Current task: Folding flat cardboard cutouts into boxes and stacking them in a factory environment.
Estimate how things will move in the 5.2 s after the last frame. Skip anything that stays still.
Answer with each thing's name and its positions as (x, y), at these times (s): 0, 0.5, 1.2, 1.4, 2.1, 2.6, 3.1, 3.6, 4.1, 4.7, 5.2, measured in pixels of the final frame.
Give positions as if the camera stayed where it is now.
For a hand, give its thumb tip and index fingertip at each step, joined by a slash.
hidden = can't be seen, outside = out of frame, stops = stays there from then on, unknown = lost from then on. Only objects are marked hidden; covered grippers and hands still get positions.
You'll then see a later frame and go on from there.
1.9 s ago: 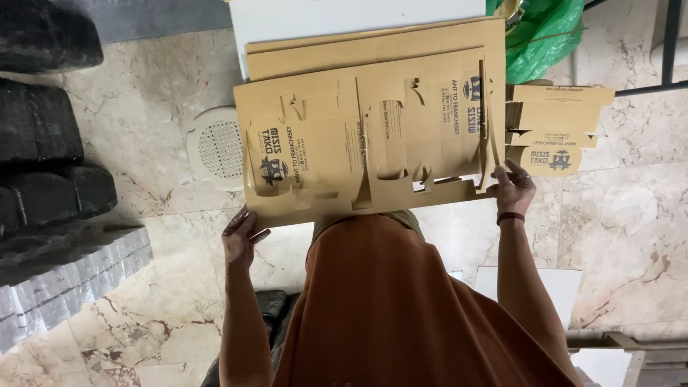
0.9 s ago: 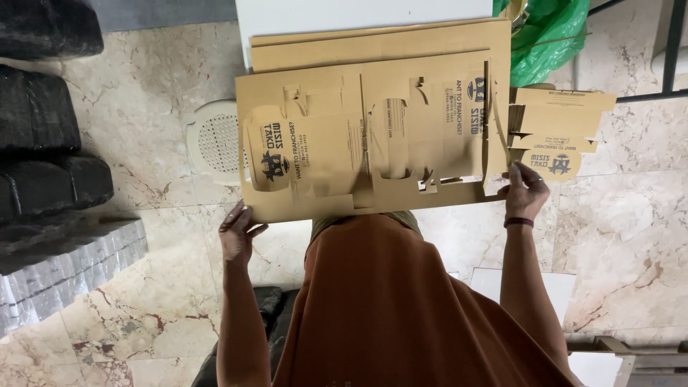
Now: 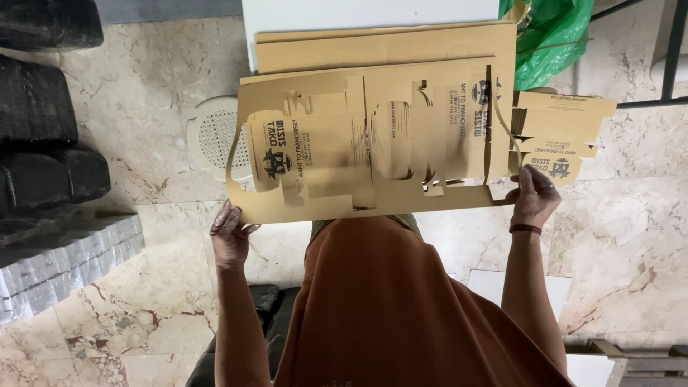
left hand: (236, 211)/(231, 200) (252, 208)/(247, 200) (264, 193)/(257, 188) (267, 195)/(255, 188) (257, 204)/(251, 198) (241, 195)/(238, 182) (244, 201)/(240, 188) (243, 200)/(240, 185) (244, 196)/(237, 182) (243, 195)/(236, 181) (248, 199)/(241, 186)
right hand: (523, 168)/(526, 167) (493, 176)/(494, 174) (487, 178)/(506, 175) (478, 180)/(504, 175) (482, 184)/(487, 184) (500, 196)/(492, 209) (458, 197)/(440, 201) (443, 193)/(430, 211) (514, 182)/(506, 186) (506, 176)/(501, 183) (492, 190)/(488, 195)

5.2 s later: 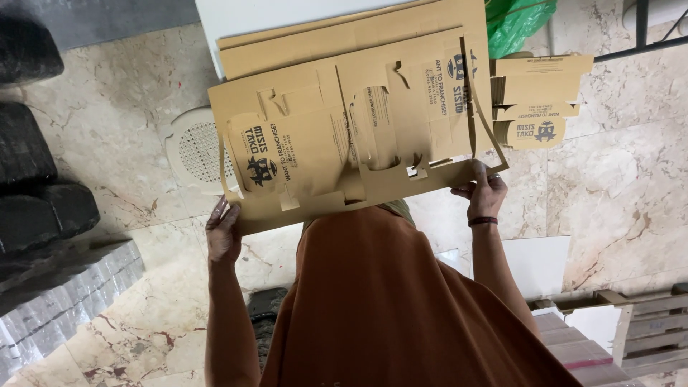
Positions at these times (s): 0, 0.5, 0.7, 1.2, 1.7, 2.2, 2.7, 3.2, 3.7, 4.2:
die-cut brown cardboard sheets: (350, 133) (348, 132) (349, 131) (345, 128) (346, 127) (350, 131) (356, 114) (356, 113) (354, 118) (358, 110)
left hand: (236, 208)/(226, 196) (247, 205)/(234, 193) (250, 205)/(235, 190) (248, 208)/(233, 194) (258, 206)/(251, 197) (258, 223)/(247, 208) (268, 215)/(254, 204) (274, 206)/(261, 199) (271, 178)/(251, 156) (359, 154)/(325, 114)
right hand: (478, 162)/(475, 167) (462, 166)/(466, 168) (455, 170)/(460, 175) (456, 178)/(462, 180) (460, 164)/(458, 168) (477, 168)/(477, 176) (495, 131)/(496, 139) (452, 164)/(439, 172) (390, 170)/(380, 182) (377, 161)/(384, 160)

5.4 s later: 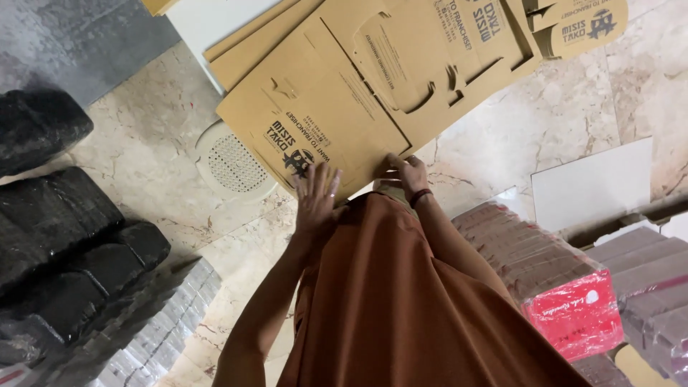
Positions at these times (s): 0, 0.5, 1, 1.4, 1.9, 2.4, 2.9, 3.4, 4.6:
die-cut brown cardboard sheets: (368, 84) (370, 90) (369, 92) (368, 90) (370, 88) (366, 91) (367, 88) (363, 93) (390, 76)
left hand: (347, 204)/(338, 165) (346, 221)/(335, 178) (341, 199)/(346, 178) (387, 145)/(362, 105) (391, 140)/(363, 92) (287, 133)/(253, 117) (261, 168)/(231, 155) (254, 174)/(242, 163) (228, 152)/(198, 130)
right hand: (387, 153)/(394, 159) (396, 147)/(396, 161) (400, 148)/(396, 158) (401, 143)/(404, 154) (401, 144)/(398, 168) (391, 151)/(396, 159) (435, 140)/(439, 145) (492, 81)/(500, 93) outside

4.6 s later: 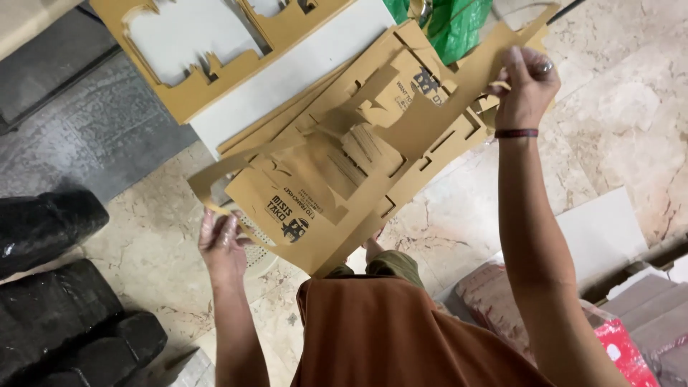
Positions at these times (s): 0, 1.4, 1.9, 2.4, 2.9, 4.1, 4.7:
die-cut brown cardboard sheets: (360, 151) (353, 158) (350, 163) stops
left hand: (230, 223)/(206, 206) (263, 235)/(246, 226) (260, 232)/(241, 221) (363, 205)/(331, 174) (370, 205)/(333, 171) (324, 237)/(340, 199) (327, 231)/(348, 195)
right hand: (509, 48)/(517, 56) (468, 143)/(473, 145) (474, 144)/(481, 149) (374, 216)/(380, 227) (375, 215)/(379, 235) (347, 232)/(357, 241) (341, 235)/(345, 243)

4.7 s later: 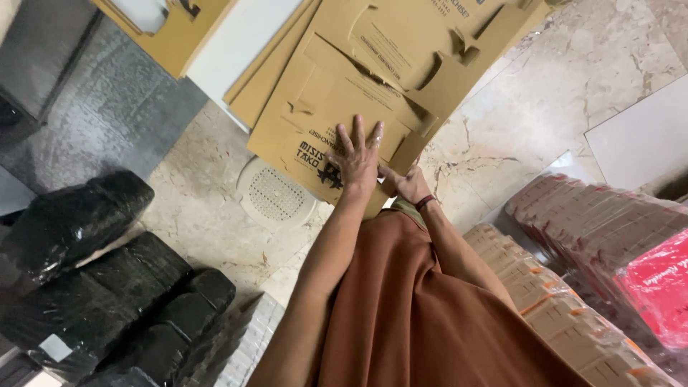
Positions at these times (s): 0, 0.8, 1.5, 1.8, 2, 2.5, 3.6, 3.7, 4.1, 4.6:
left hand: (362, 166)/(380, 121) (342, 165)/(387, 149) (350, 160)/(373, 140) (316, 151)/(268, 127) (303, 153)/(251, 151) (355, 185)/(318, 203) (364, 222)/(345, 225) (358, 215)/(342, 222) (354, 187)/(349, 191) (341, 188)/(359, 208)
right hand: (379, 168)/(384, 176) (378, 159)/(382, 166) (376, 163)/(383, 179) (398, 183)/(403, 183) (522, 61)/(522, 63) outside outside outside outside outside

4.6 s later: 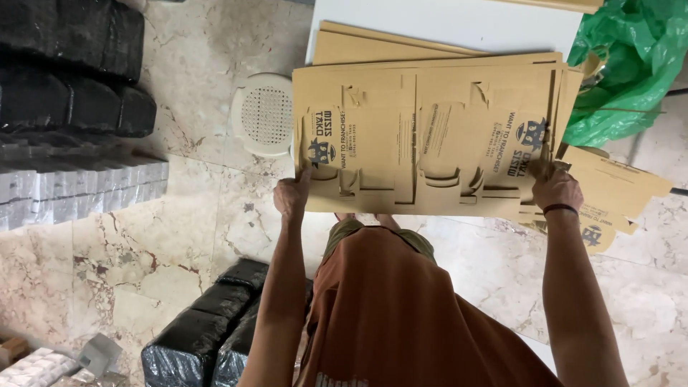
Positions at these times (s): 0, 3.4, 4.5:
die-cut brown cardboard sheets: (416, 138) (488, 130) outside
left hand: (311, 165)/(305, 190) (288, 19)/(291, 6) outside
right hand: (543, 176)/(552, 179) outside outside

